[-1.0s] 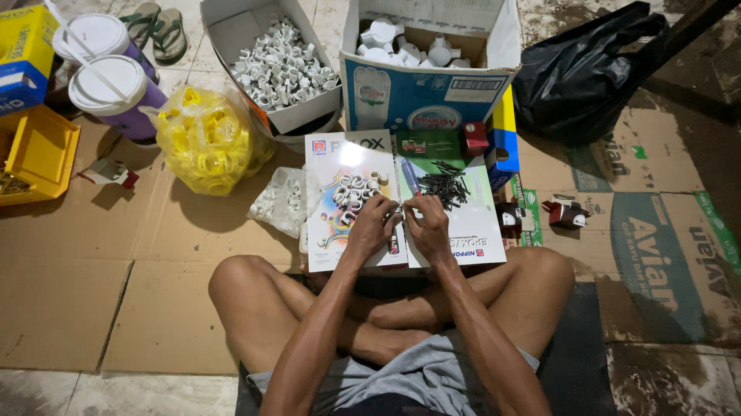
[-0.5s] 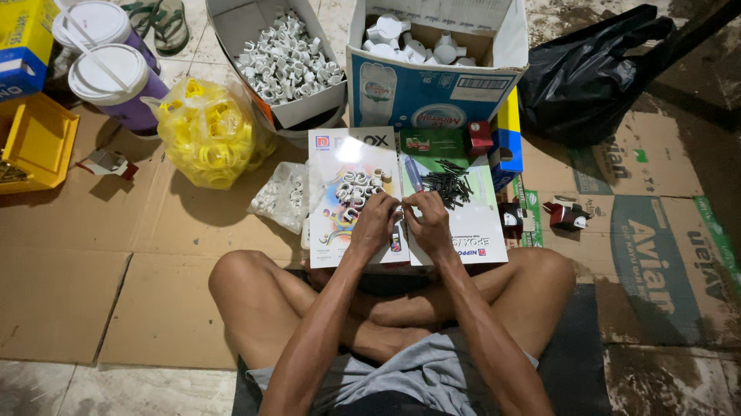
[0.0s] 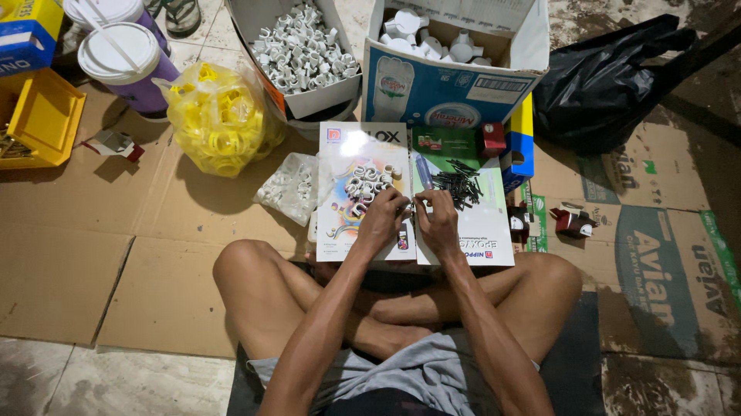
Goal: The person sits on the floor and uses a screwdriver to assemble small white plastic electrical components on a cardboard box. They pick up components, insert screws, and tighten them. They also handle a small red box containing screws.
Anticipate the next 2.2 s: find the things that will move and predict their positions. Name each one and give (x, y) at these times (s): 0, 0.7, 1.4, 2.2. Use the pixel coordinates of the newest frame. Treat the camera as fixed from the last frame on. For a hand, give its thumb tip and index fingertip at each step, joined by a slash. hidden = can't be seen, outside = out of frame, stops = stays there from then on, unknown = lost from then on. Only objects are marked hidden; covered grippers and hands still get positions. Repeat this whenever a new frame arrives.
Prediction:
right hand: (417, 198)/(417, 198) (415, 200)/(416, 200) (412, 205)/(414, 208) (430, 198)/(435, 201)

